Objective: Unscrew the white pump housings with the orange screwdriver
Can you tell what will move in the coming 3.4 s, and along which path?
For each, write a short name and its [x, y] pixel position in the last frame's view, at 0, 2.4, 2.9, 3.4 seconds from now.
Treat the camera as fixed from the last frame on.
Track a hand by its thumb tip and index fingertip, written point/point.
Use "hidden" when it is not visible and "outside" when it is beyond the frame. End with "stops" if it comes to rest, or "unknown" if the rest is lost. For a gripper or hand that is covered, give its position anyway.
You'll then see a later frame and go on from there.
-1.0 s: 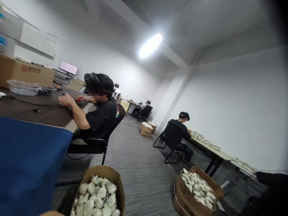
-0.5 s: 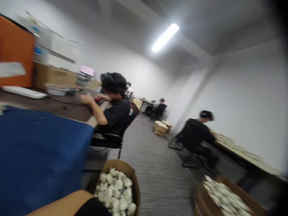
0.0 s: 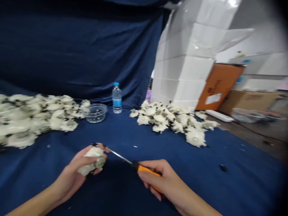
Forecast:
white pump housing: [93, 160] [85, 170] [86, 172] [88, 172]
left hand: [96, 155]/[102, 147] [90, 167]/[97, 159] [91, 166]/[99, 159] [93, 166]/[99, 160]

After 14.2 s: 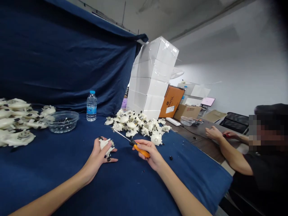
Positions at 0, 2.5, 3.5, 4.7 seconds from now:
orange and black screwdriver: [134, 145] [142, 147] hidden [138, 141]
white pump housing: hidden hidden [123, 129] [100, 161]
left hand: [112, 142]/[108, 140] outside [139, 138]/[130, 133] [104, 171]/[106, 147]
right hand: [137, 142]/[134, 142] [137, 148]/[139, 146] unknown

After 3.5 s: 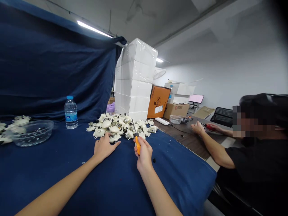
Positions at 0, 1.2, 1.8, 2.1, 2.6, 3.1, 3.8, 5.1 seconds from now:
orange and black screwdriver: hidden [110, 144] [82, 148] [84, 154] [74, 163] [74, 163] [75, 166] [73, 171]
white pump housing: [102, 133] [63, 172] [42, 164] [38, 168] [32, 169] [33, 169] [33, 170] [31, 172]
left hand: [120, 141]/[111, 136] [67, 184]/[73, 155] [52, 167]/[53, 148] [45, 149]/[53, 151] [37, 147]/[42, 155] [37, 146]/[42, 156] [38, 149]/[43, 157] [34, 153]/[47, 161]

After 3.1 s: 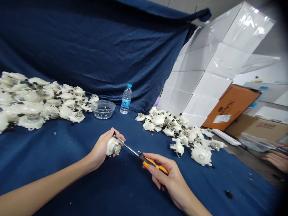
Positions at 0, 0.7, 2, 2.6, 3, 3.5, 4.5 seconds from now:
orange and black screwdriver: [143, 157] [144, 161] [143, 167] [145, 164] [143, 162] [143, 163] [143, 160]
left hand: [117, 128]/[118, 138] [117, 130]/[118, 139] [115, 133]/[121, 144] [115, 131]/[121, 142] [116, 130]/[123, 142] [116, 131]/[120, 142] [114, 131]/[118, 142]
right hand: [148, 164]/[143, 155] [152, 163]/[145, 158] [146, 173]/[142, 171] [151, 159]/[144, 179] [150, 171]/[145, 161] [148, 173]/[144, 165] [150, 162]/[143, 161]

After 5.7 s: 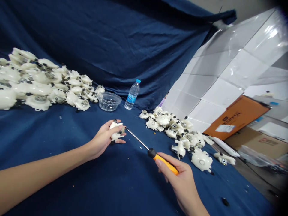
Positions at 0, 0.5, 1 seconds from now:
orange and black screwdriver: [153, 154] [153, 154] [142, 164]
white pump housing: [117, 131] [117, 139] [114, 138]
left hand: [123, 126]/[122, 121] [124, 130]/[128, 121] [121, 129]/[124, 128]
right hand: [155, 159]/[155, 154] [156, 158]/[154, 154] [147, 167]/[144, 164]

